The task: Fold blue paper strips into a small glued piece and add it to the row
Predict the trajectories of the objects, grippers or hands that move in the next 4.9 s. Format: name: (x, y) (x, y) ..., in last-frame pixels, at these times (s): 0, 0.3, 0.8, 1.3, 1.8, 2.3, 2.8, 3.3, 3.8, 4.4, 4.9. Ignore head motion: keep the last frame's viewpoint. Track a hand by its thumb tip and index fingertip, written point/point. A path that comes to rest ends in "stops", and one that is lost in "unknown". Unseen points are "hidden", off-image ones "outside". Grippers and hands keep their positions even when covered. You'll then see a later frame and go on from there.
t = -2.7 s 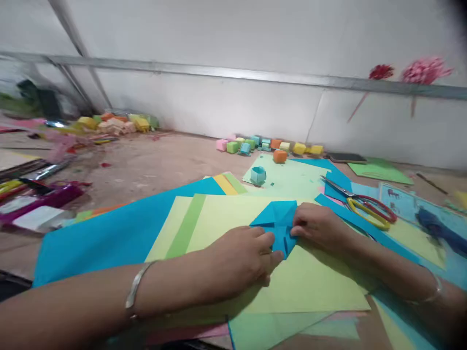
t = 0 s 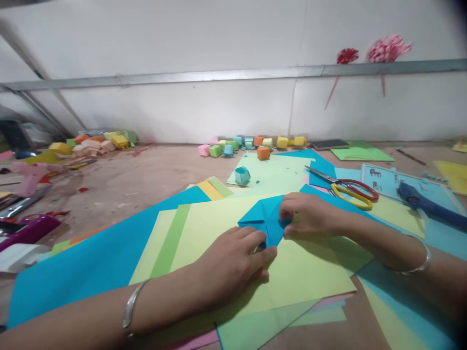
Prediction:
left hand: (265, 266)/(269, 258) (266, 264)/(266, 256) (273, 274)/(279, 241) (269, 274)/(274, 257) (264, 257)/(266, 255) (264, 251)/(260, 257) (252, 231)/(255, 237) (254, 242)/(252, 252) (259, 260)/(256, 259) (259, 258)/(255, 264) unknown
right hand: (283, 232)/(285, 224) (277, 230)/(274, 229) (277, 232)/(274, 231) (277, 234)/(277, 228) (272, 242)/(275, 227) (280, 217)/(277, 219) (286, 216)/(281, 222) (283, 228)/(281, 233) (278, 237)/(286, 235) (271, 229)/(284, 228) (271, 226)/(284, 228)

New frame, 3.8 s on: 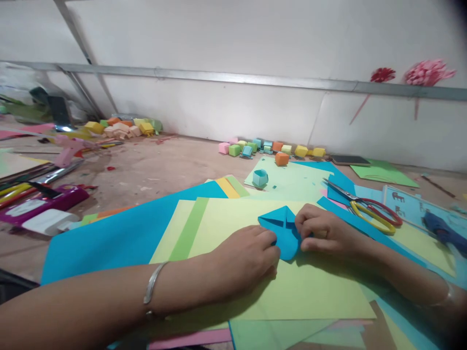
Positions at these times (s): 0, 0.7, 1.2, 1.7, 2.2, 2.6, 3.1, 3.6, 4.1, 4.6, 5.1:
right hand: (298, 247)/(304, 246) (287, 237)/(300, 239) (286, 234)/(299, 238) (286, 233)/(299, 238) (286, 236)/(296, 234) (294, 243)/(304, 227) (301, 243)/(297, 235) (288, 242)/(284, 240) (290, 232)/(285, 237) (289, 228)/(291, 229) (290, 230)/(292, 230)

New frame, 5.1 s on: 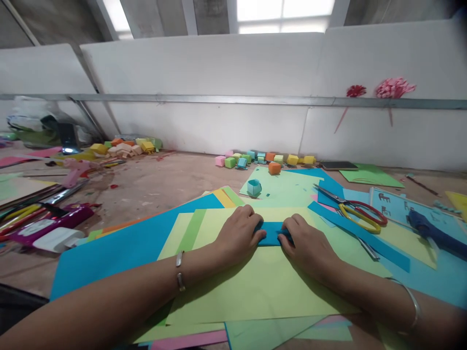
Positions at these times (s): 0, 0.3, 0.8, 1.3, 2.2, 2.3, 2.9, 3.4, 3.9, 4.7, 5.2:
blue folded paper: (271, 233) (272, 236) (272, 224) (272, 220) (269, 217) (271, 217) (272, 227) (274, 226) (267, 224) (280, 222) (285, 227)
left hand: (263, 228)/(259, 225) (260, 227)/(258, 230) (272, 218)/(261, 211) (270, 215)/(260, 208) (267, 213)/(258, 211) (268, 214)/(260, 212) (271, 228)/(267, 222) (261, 220)/(265, 219) (265, 225)/(266, 201) (281, 224)/(290, 219) (285, 235)/(295, 227)
right hand: (283, 233)/(285, 233) (282, 228)/(283, 211) (285, 216)/(294, 227) (282, 216)/(288, 229) (280, 219)/(284, 230) (279, 220)/(284, 228) (280, 227)/(276, 221) (290, 230)/(280, 229) (280, 233)/(274, 234) (302, 227)/(295, 226) (297, 225)/(294, 228)

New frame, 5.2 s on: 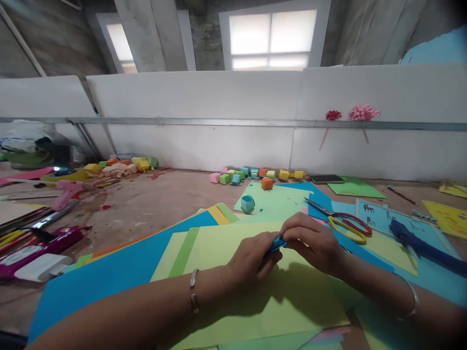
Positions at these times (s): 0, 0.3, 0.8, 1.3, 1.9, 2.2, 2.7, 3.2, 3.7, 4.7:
blue folded paper: (276, 244) (275, 241) (280, 239) (285, 248) (282, 248) (280, 237) (282, 247) (276, 259) (278, 258) (278, 232)
left hand: (277, 252)/(285, 243) (278, 249)/(285, 246) (283, 246)/(284, 256) (287, 253)/(289, 266) (287, 250)/(287, 267) (279, 242)/(286, 253) (275, 243)/(275, 249) (280, 234)/(269, 240) (274, 226)/(264, 239) (267, 226)/(269, 231)
right hand: (285, 241)/(283, 244) (287, 235)/(288, 240) (289, 232)/(291, 224) (288, 231)/(292, 241) (281, 240)/(282, 244) (280, 240)/(283, 239) (277, 250)/(281, 256) (274, 243)/(291, 258) (273, 246)/(290, 261) (282, 217)/(278, 232)

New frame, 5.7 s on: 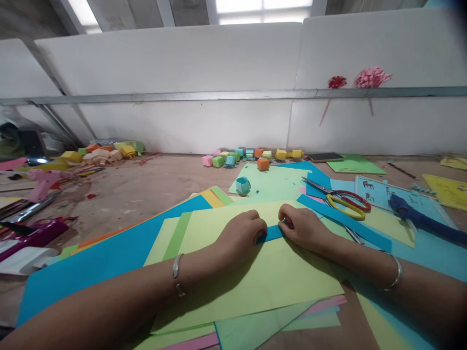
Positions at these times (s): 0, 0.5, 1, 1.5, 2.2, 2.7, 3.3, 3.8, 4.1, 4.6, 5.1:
blue folded paper: (271, 233) (275, 232) (274, 231) (274, 231) (276, 231) (269, 213) (269, 214) (265, 213) (265, 218) stops
left hand: (257, 232)/(263, 238) (256, 242)/(259, 249) (255, 245)/(256, 254) (259, 250)/(258, 256) (266, 241)/(264, 238) (256, 208)/(263, 212) (260, 211)/(264, 205) (258, 208)/(258, 199) (255, 210)/(257, 207) (256, 223)/(255, 232) (264, 233)/(256, 234)
right hand: (282, 222)/(280, 222) (282, 245)/(271, 236) (297, 244)/(278, 223) (307, 249)/(306, 260) (298, 216)/(289, 218) (286, 214)/(275, 197) (282, 208)/(277, 188) (278, 217)/(276, 223) (274, 222)/(271, 222) (280, 221)/(271, 221) (276, 223)/(278, 226)

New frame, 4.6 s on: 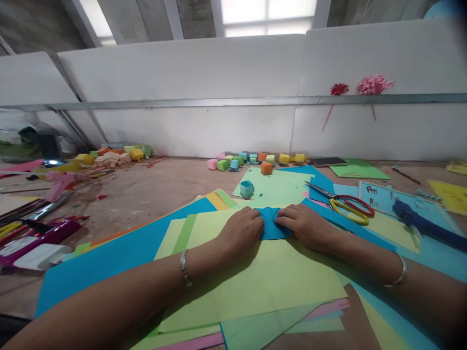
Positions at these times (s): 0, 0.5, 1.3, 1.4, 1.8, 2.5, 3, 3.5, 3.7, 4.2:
left hand: (260, 227)/(259, 235) (267, 237)/(260, 238) (266, 225)/(259, 230) (264, 224)/(260, 230) (264, 223)/(270, 218) (265, 224)/(266, 223) (265, 225)/(267, 226) (265, 221)/(266, 216) (265, 223)/(267, 223) (265, 225)/(269, 211)
right hand: (283, 225)/(274, 225) (280, 227)/(281, 230) (279, 219)/(282, 227) (279, 220)/(279, 225) (281, 222)/(274, 222) (279, 224)/(280, 227) (282, 223)/(284, 226) (284, 221)/(285, 224) (284, 223)/(286, 226) (283, 225)/(276, 218)

